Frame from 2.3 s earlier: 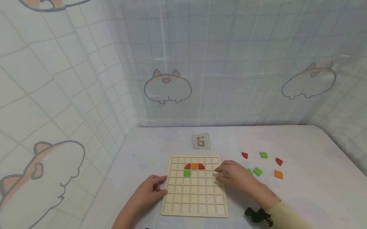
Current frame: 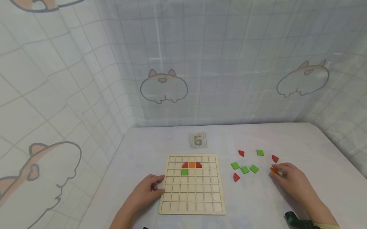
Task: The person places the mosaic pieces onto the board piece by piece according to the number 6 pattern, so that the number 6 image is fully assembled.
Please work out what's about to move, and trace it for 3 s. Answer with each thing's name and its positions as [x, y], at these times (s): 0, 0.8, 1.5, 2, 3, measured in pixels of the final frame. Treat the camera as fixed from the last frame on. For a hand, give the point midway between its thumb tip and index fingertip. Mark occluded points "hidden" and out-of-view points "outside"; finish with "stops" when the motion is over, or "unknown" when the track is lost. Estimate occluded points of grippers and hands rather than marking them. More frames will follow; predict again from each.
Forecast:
orange square tile: [274, 171] [274, 172] [273, 172] [255, 169] [219, 172]
right hand: [268, 175] [271, 176] [269, 176] [251, 174] [213, 175]

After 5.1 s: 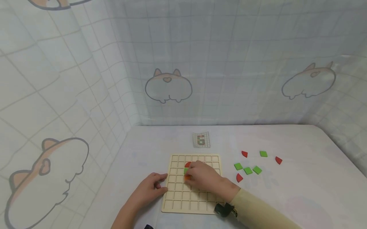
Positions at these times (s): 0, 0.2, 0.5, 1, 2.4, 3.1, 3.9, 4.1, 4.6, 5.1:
right hand: [180, 182] [180, 183] [180, 183] [183, 182] [218, 173] [236, 170] [243, 176] [243, 177] [244, 178] [240, 176]

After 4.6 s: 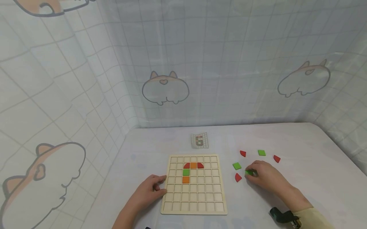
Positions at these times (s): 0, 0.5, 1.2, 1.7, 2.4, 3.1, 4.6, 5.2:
green square tile: [249, 172] [244, 171] [227, 170] [214, 172] [200, 174] [194, 178] stops
right hand: [242, 178] [238, 175] [221, 174] [208, 175] [194, 178] [187, 182] [197, 181] [209, 174]

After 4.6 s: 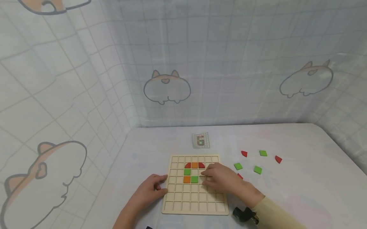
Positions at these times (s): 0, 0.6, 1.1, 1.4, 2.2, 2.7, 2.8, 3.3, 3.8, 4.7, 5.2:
red quarter-circle tile: [240, 176] [240, 176] [240, 176] [240, 176] [241, 182] [244, 183] [243, 183] [244, 184] [243, 181] [225, 177] [217, 175]
right hand: [198, 181] [211, 175] [230, 169] [235, 174] [237, 187] [238, 189] [238, 188] [238, 188] [237, 186] [220, 182] [212, 179]

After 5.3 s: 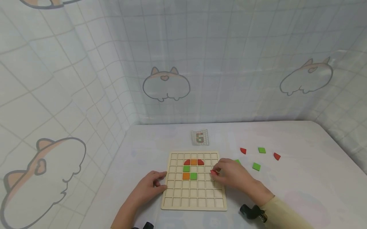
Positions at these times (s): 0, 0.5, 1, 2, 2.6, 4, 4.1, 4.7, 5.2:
red quarter-circle tile: [214, 172] [208, 173] [202, 175] stops
right hand: [209, 176] [202, 177] [197, 179] [196, 181] [211, 177] [247, 169] [249, 169] [251, 170] [251, 171]

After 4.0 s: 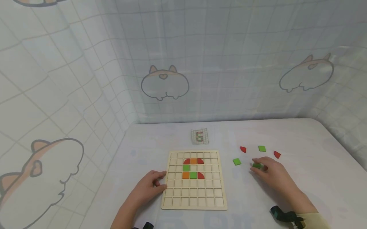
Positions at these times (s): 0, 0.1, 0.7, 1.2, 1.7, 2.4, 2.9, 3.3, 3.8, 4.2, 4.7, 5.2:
green square tile: [257, 165] [257, 165] [257, 165] [256, 167] [256, 168] [242, 170] [230, 173] [221, 175] [213, 178] [207, 180] [203, 182] [202, 183]
right hand: [248, 168] [249, 168] [251, 169] [251, 170] [251, 171] [237, 174] [225, 177] [216, 179] [207, 182] [201, 184] [197, 186] [195, 187]

